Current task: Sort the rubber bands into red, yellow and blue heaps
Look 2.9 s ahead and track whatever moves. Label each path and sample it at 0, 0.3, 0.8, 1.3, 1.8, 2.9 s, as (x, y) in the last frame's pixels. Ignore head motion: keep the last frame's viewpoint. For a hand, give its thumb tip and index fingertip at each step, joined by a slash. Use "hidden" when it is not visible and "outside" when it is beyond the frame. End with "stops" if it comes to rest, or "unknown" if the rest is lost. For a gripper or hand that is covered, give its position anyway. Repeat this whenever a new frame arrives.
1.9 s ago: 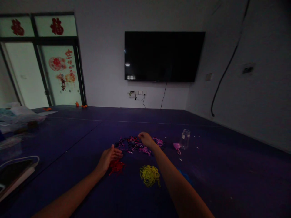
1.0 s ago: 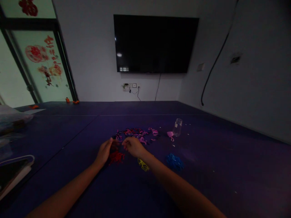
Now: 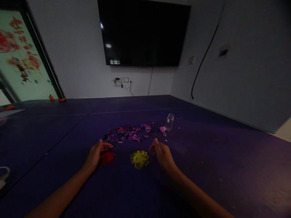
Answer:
left hand: (103, 139)/(110, 146) (101, 138)/(111, 147) (104, 140)/(116, 151) (107, 142)/(117, 153) (112, 153)/(120, 158) (102, 141)/(114, 153)
right hand: (155, 139)/(150, 150) (146, 147)/(141, 145) (143, 147)/(137, 147) (138, 150)/(131, 152) (133, 164)/(126, 161) (137, 157)/(132, 151)

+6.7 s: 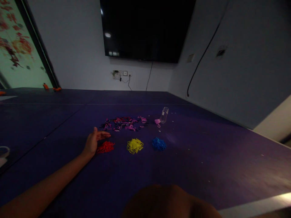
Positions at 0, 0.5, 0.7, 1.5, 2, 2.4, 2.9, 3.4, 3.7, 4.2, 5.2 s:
left hand: (96, 127)/(108, 136) (96, 127)/(108, 136) (96, 127)/(108, 136) (97, 127)/(108, 136) (96, 127)/(109, 136) (98, 120)/(108, 128) (115, 122)/(116, 122) (114, 122)/(116, 123) (113, 122)/(116, 121) (112, 122)/(114, 123) (113, 122)/(114, 124)

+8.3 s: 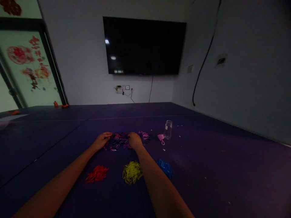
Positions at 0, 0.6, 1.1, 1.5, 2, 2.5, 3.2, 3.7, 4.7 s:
red rubber band: hidden hidden hidden hidden hidden hidden (110, 141) (89, 160) hidden
left hand: (111, 137)/(114, 136) (112, 140)/(115, 140) (111, 138)/(114, 138) (107, 138)/(109, 138) (106, 146)/(106, 149) (106, 141)/(113, 140) (109, 142)/(112, 143) (90, 163)/(93, 161) (118, 139)/(121, 140)

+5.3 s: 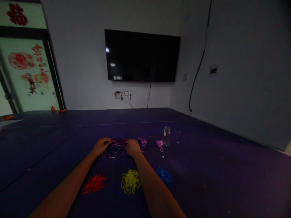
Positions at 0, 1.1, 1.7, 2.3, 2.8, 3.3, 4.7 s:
small bunch of red rubber bands: hidden hidden hidden (107, 140) (107, 141) (107, 140) (113, 143)

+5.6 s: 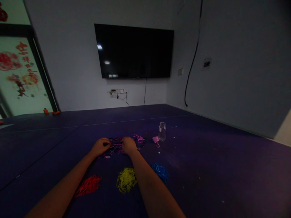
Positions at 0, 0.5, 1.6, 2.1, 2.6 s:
left hand: (111, 145)/(112, 147) (109, 146)/(110, 149) (108, 139)/(109, 140) (112, 143)/(116, 143) (112, 144)/(115, 145)

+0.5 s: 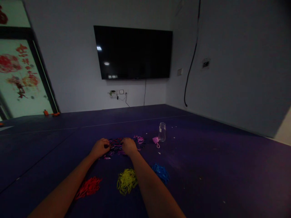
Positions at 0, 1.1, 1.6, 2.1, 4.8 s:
left hand: (110, 147)/(111, 150) (108, 139)/(109, 141) (112, 144)/(116, 144) (112, 145)/(115, 146) (113, 142)/(112, 142)

